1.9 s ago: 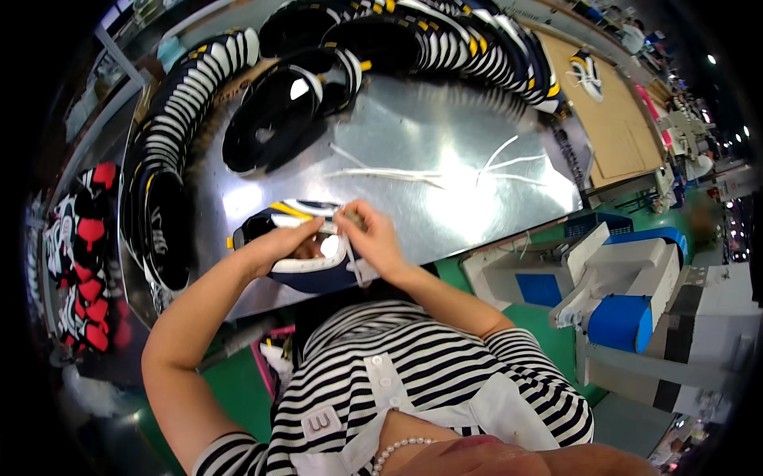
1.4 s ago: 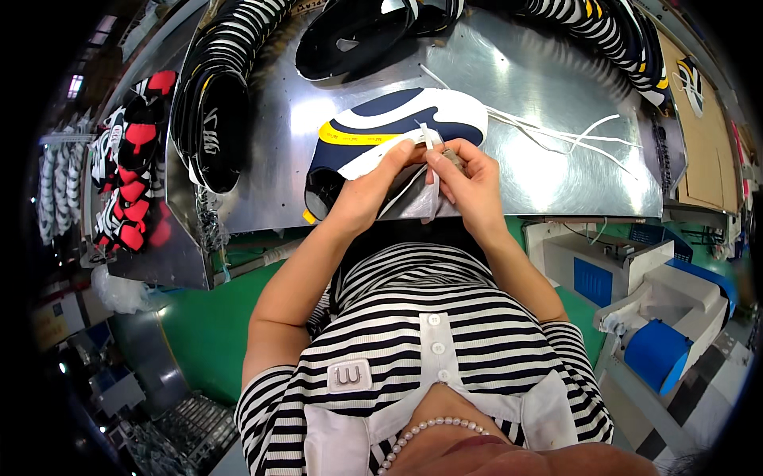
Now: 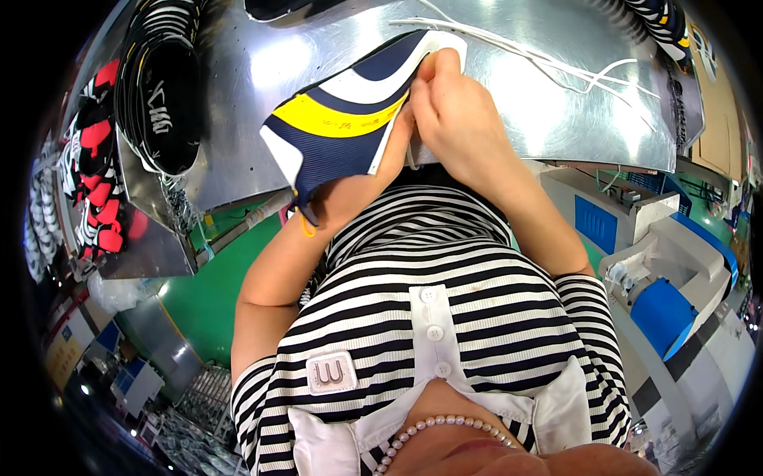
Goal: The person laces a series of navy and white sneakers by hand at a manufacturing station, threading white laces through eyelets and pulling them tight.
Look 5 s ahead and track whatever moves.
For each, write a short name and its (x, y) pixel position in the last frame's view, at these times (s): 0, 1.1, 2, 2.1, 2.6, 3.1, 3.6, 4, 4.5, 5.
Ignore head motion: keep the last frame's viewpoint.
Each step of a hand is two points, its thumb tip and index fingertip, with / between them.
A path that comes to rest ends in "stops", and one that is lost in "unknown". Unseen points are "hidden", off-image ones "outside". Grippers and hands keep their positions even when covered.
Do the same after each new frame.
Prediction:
navy and white sneaker upper: (352, 119) (383, 58) (368, 87) (366, 84) (376, 86) (376, 93) (366, 103) (356, 115) (369, 110) (396, 98)
white shoelace: (414, 149) (436, 87) (434, 112) (434, 112) (425, 97) (413, 72) (417, 144) (411, 151) (409, 144) (259, 115)
small lacing awl: hidden (458, 102) (449, 69) (444, 64) (458, 114) (478, 92) (498, 72) (481, 87) (488, 89) (536, 93)
left hand: (411, 106)/(413, 81) (406, 102)/(394, 80) (397, 112)/(389, 92) (404, 102)/(392, 92) (407, 89)/(389, 87) (406, 115)/(413, 92) (385, 127)/(386, 120) (378, 118)/(380, 117) (357, 98)/(353, 92) (112, 191)/(108, 194)
right hand: (411, 82)/(428, 77) (431, 103)/(434, 105) (414, 75)/(416, 64) (409, 71)/(413, 58) (438, 111)/(443, 106) (410, 104)/(428, 90) (448, 91)/(479, 60) (438, 99)/(469, 73) (442, 91)/(467, 78) (499, 85)/(516, 82)

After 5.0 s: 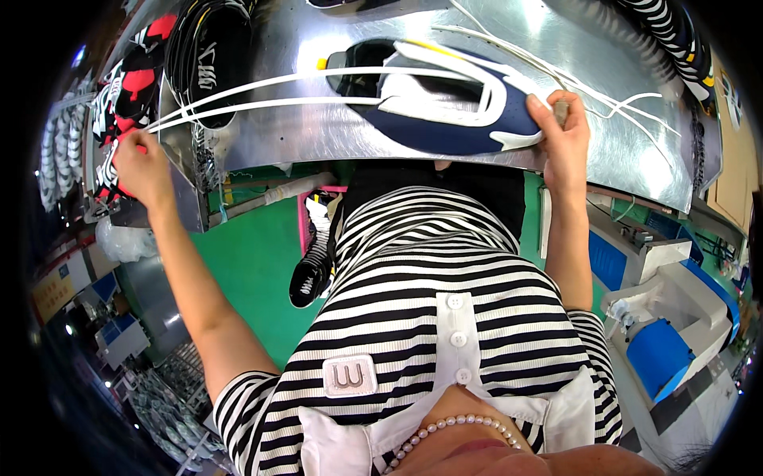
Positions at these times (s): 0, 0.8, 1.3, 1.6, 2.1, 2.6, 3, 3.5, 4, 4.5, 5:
navy and white sneaker upper: (432, 95) (414, 94) (415, 100) (415, 99) (418, 101) (421, 102) (430, 108) (431, 104) (426, 106) (430, 96) (436, 97)
white shoelace: (304, 89) (465, 120) (460, 126) (458, 122) (453, 142) (463, 134) (479, 128) (470, 127) (368, 34) (474, 113) (468, 119)
small lacing awl: (560, 111) (503, 97) (476, 99) (489, 101) (482, 84) (476, 70) (472, 60) (471, 57) (488, 58) (506, 105) (483, 136)
left hand: (151, 124)/(146, 126) (418, 103)/(414, 91) (442, 86)/(437, 91) (437, 88)/(431, 92) (444, 95)/(451, 104) (449, 98)/(446, 83) (426, 99)/(422, 107) (453, 89)/(443, 87) (161, 65)/(172, 45) (443, 123)/(435, 110) (443, 120)/(432, 103)
right hand: (526, 98)/(544, 99) (469, 90)/(465, 86) (451, 99)/(469, 77) (470, 97)/(479, 88) (452, 94)/(461, 86) (465, 68)/(465, 62) (470, 64)/(473, 56) (467, 61)/(472, 57) (480, 61)/(486, 54) (492, 110)/(494, 90) (472, 132)/(479, 121)

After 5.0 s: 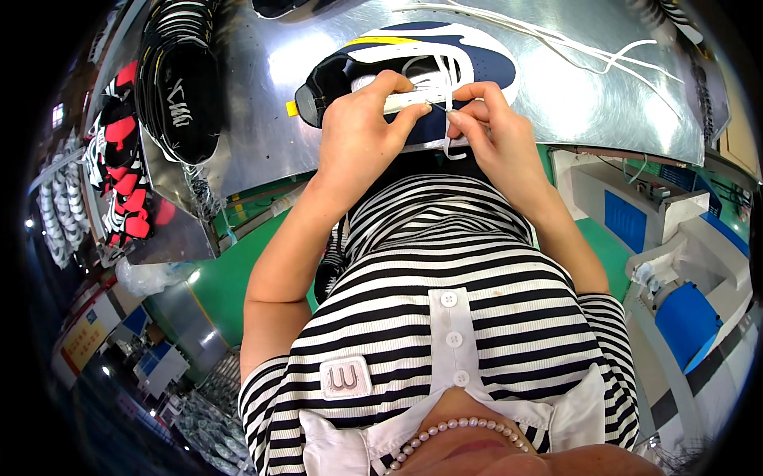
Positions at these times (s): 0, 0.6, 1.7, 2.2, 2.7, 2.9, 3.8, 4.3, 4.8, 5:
navy and white sneaker upper: (408, 86) (405, 90) (391, 110) (391, 113) (374, 92) (379, 90) (409, 90) (402, 55) (398, 81) (405, 82)
white shoelace: (448, 101) (456, 102) (444, 124) (445, 126) (421, 111) (428, 109) (456, 99) (444, 97) (445, 72) (446, 68)
small lacing awl: (467, 117) (498, 96) (433, 66) (463, 88) (413, 81) (431, 85) (503, 108) (469, 189) (481, 66) (568, 85)
left hand: (421, 108)/(405, 93) (430, 129)/(414, 100) (411, 98)/(392, 69) (410, 98)/(392, 73) (403, 114)/(406, 66) (405, 115)/(409, 65) (445, 123)/(431, 92) (420, 94)/(414, 71) (422, 102)/(416, 82) (421, 103)/(416, 82)
right hand: (454, 115)/(460, 101) (463, 109)/(469, 90) (410, 81)/(403, 62) (442, 94)/(448, 84) (417, 92)/(421, 69) (409, 101)/(414, 67) (471, 108)/(479, 106) (445, 194)/(445, 186) (452, 65)/(452, 57) (548, 54)/(536, 36)

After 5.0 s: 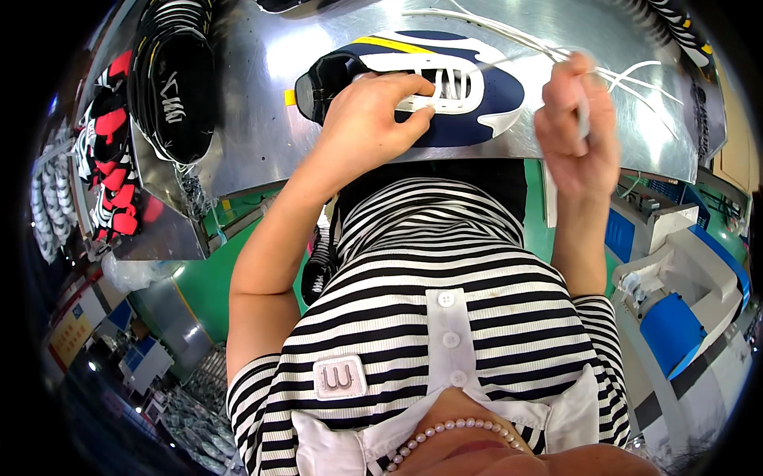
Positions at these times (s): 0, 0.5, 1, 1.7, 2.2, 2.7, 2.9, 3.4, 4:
navy and white sneaker upper: (411, 89) (404, 88) (410, 89) (407, 87) (403, 97) (414, 102) (404, 112) (390, 99) (388, 96)
white shoelace: (459, 81) (461, 84) (465, 87) (467, 110) (436, 120) (459, 108) (429, 103) stops
small lacing awl: (582, 113) (487, 97) (496, 135) (477, 139) (447, 100) (463, 84) (471, 76) (456, 63) (471, 82)
left hand: (427, 112)/(423, 90) (439, 115)/(427, 89) (440, 114)/(424, 93) (427, 129)/(420, 118) (419, 132)/(421, 125) (431, 142)/(431, 111) (428, 120)/(397, 60) (411, 78)/(391, 50) (416, 85)/(390, 55)
right hand: (566, 81)/(556, 61) (460, 93)/(469, 81) (473, 128)/(482, 124) (464, 134)/(479, 118) (439, 108)/(440, 97) (512, 40)/(502, 18) (438, 82)/(436, 76) (429, 70)/(430, 62) (450, 84)/(456, 78)

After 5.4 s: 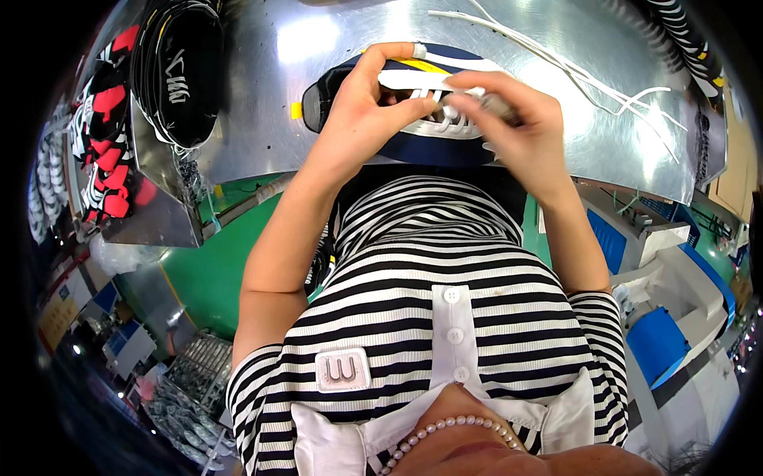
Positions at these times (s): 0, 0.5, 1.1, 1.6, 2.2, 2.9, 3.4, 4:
navy and white sneaker upper: (411, 101) (425, 93) (418, 87) (419, 92) (422, 91) (432, 116) (436, 121) (251, 122)
white shoelace: (444, 109) (430, 119) (448, 93) (441, 90) (456, 89) (475, 114) (473, 123) hidden
small lacing awl: (497, 107) (456, 202) (474, 125) (476, 101) (481, 136) (518, 86) (524, 78) (494, 47)
left hand: (433, 104)/(417, 56) (424, 64)/(412, 40) (424, 127)/(419, 101) (434, 121)/(420, 98) (439, 125)/(433, 101) (445, 149)/(445, 129) (368, 168)/(344, 141) (292, 156)/(281, 126)
right hand: (460, 109)/(453, 87) (433, 189)/(423, 182) (438, 126)/(449, 123) (441, 97)/(448, 96) (462, 132)/(469, 133) (506, 90)/(505, 80) (502, 74)/(506, 65) (466, 42)/(465, 38)

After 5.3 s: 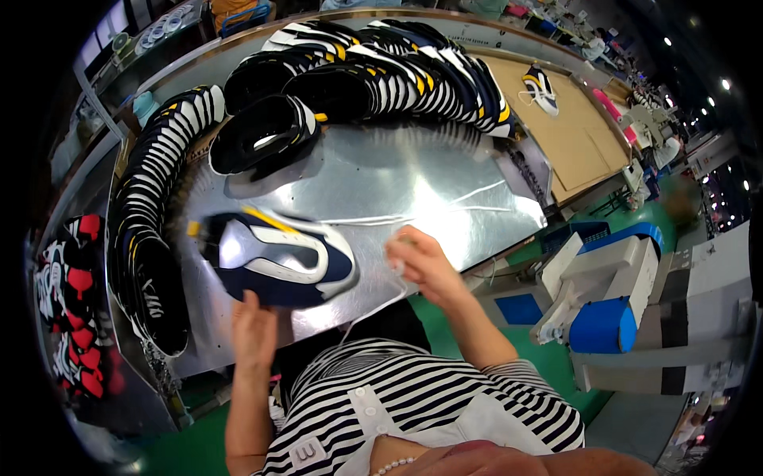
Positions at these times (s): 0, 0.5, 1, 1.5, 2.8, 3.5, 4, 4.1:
small lacing awl: (405, 245) (330, 264) (337, 255) (341, 272) (332, 262) (377, 225) (400, 336) (414, 337)
navy and white sneaker upper: (280, 256) (282, 293) (292, 294) (290, 283) (291, 285) (279, 259) (244, 237) (255, 244)
white shoelace: (387, 297) (331, 292) (334, 289) (338, 298) (332, 302) (322, 280) (322, 258) (329, 270)
left hand: (246, 287)/(250, 263) (271, 301)/(261, 290) (300, 265)/(321, 271) (314, 274)/(320, 269) (322, 284)/(315, 267) (303, 285)/(295, 272) (250, 252)/(241, 238) (260, 269)/(253, 254)
right hand: (392, 243)/(390, 242) (314, 268)/(316, 263) (318, 256)/(318, 249) (321, 277)/(323, 278) (330, 269)/(335, 259) (360, 227)/(364, 220) (391, 345)/(398, 339) (399, 345)/(404, 339)

